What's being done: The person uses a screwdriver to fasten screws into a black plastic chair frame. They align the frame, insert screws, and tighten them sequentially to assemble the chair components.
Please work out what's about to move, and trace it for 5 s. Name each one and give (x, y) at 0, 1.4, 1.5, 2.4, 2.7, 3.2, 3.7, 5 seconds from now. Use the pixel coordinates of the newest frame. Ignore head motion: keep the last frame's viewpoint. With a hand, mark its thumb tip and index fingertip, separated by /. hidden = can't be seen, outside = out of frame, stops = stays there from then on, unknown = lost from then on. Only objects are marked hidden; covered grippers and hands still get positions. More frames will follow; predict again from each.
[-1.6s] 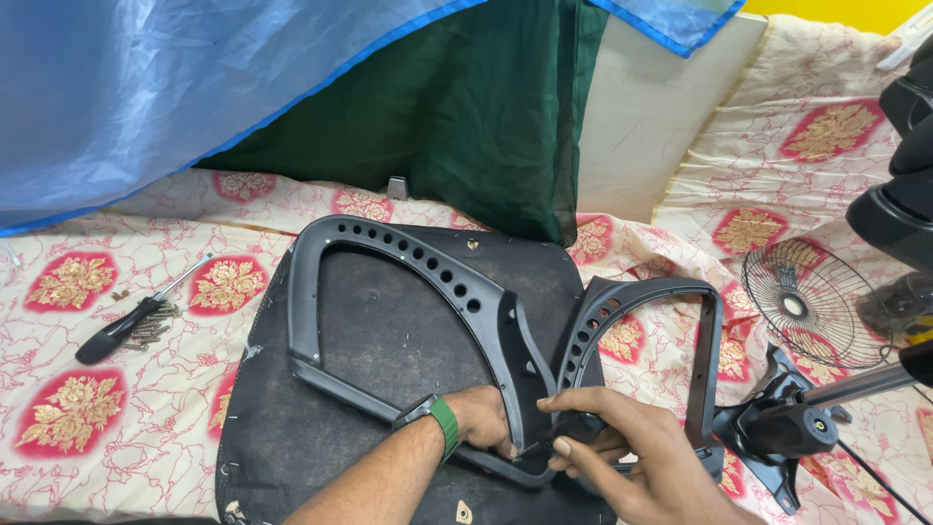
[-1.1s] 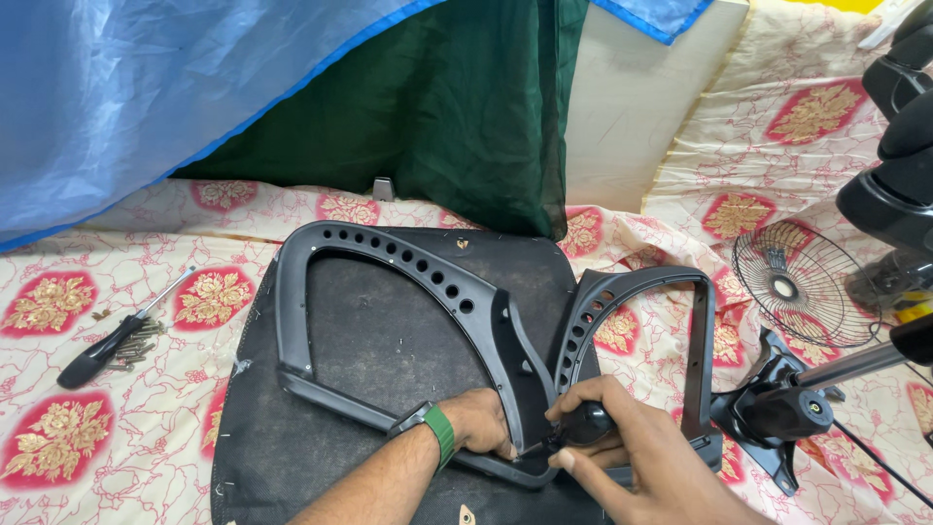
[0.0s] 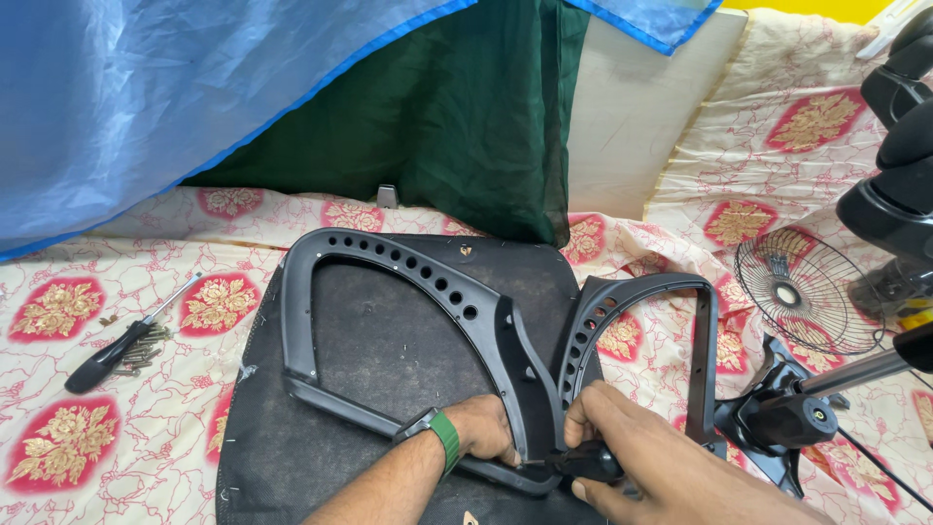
black-handled screwdriver: (580, 462) (560, 460) (563, 458) (572, 484) (572, 485) (579, 487) (557, 478) (556, 482)
left hand: (517, 465)/(520, 443) (523, 444)/(508, 455) (525, 446)/(509, 457) stops
right hand: (596, 504)/(593, 453) (566, 445)/(604, 436) (572, 437)/(599, 428) (579, 512)/(587, 445) (594, 518)/(583, 467) outside/(603, 473) (577, 490)/(579, 465) (567, 524)/(558, 461)

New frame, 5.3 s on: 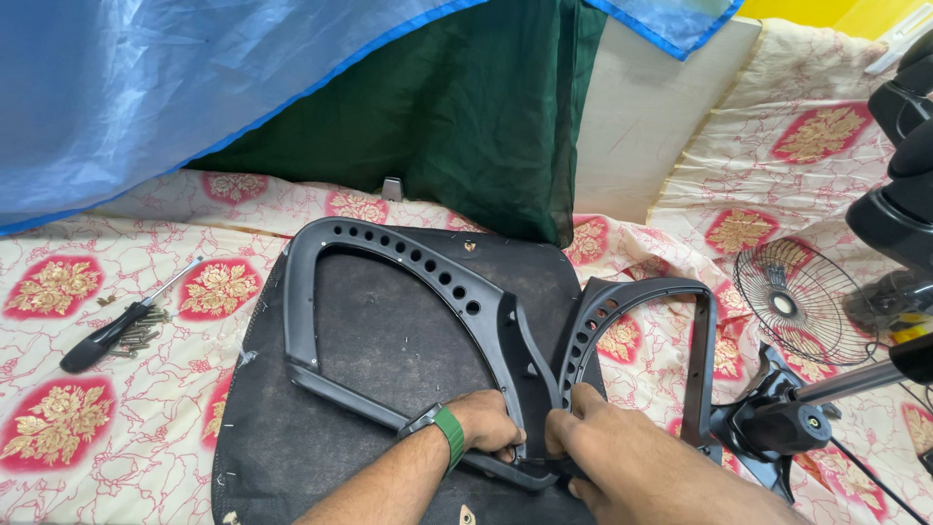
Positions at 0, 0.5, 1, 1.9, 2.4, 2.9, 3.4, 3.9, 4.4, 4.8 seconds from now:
black-handled screwdriver: (563, 467) (564, 464) (570, 455) (567, 468) (566, 475) (575, 441) (577, 461) (596, 469) (609, 482) (606, 482)
right hand: (585, 492)/(565, 451) (562, 503)/(563, 430) (580, 442)/(591, 427) (552, 428)/(586, 427) (592, 514)/(560, 462) (559, 465)/(560, 432) (579, 491)/(572, 441) (588, 474)/(601, 433) (637, 521)/(619, 464) (630, 519)/(622, 466)

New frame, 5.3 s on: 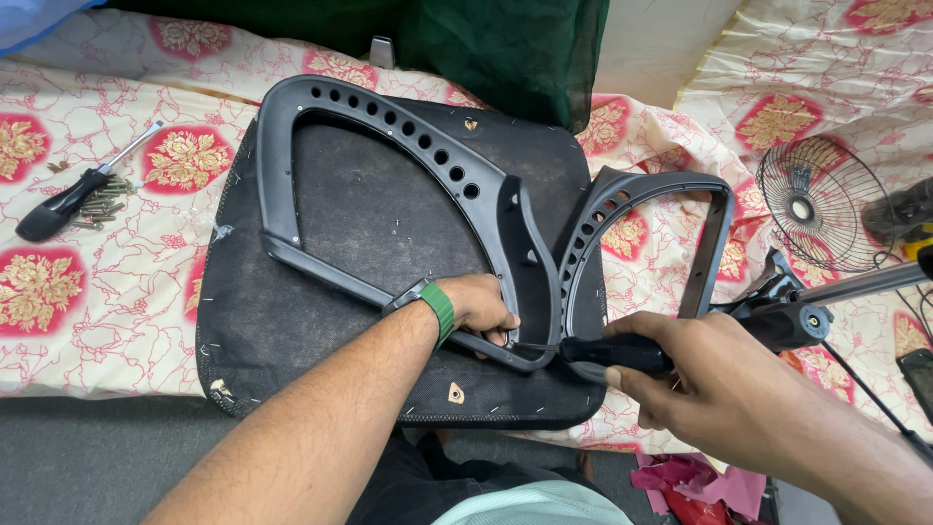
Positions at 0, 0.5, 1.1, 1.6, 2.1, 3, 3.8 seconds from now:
black plastic armrest frame with holes: (448, 172) (446, 170) (448, 171) (444, 157) (438, 137) stops
black-handled screwdriver: (601, 351) (601, 321) (599, 325) (617, 313) (635, 246) (615, 261) (620, 260)
left hand: (516, 320)/(502, 337) (515, 318)/(503, 332) (516, 325)/(501, 339) (524, 307)/(511, 318) (540, 242)/(541, 267) (529, 247)/(525, 271) (529, 247)/(522, 273)
right hand: (602, 377)/(611, 349) (593, 340)/(605, 323) (596, 345)/(603, 316) (620, 332)/(635, 314) (632, 258)/(647, 246) (606, 260)/(634, 270) (614, 260)/(658, 286)

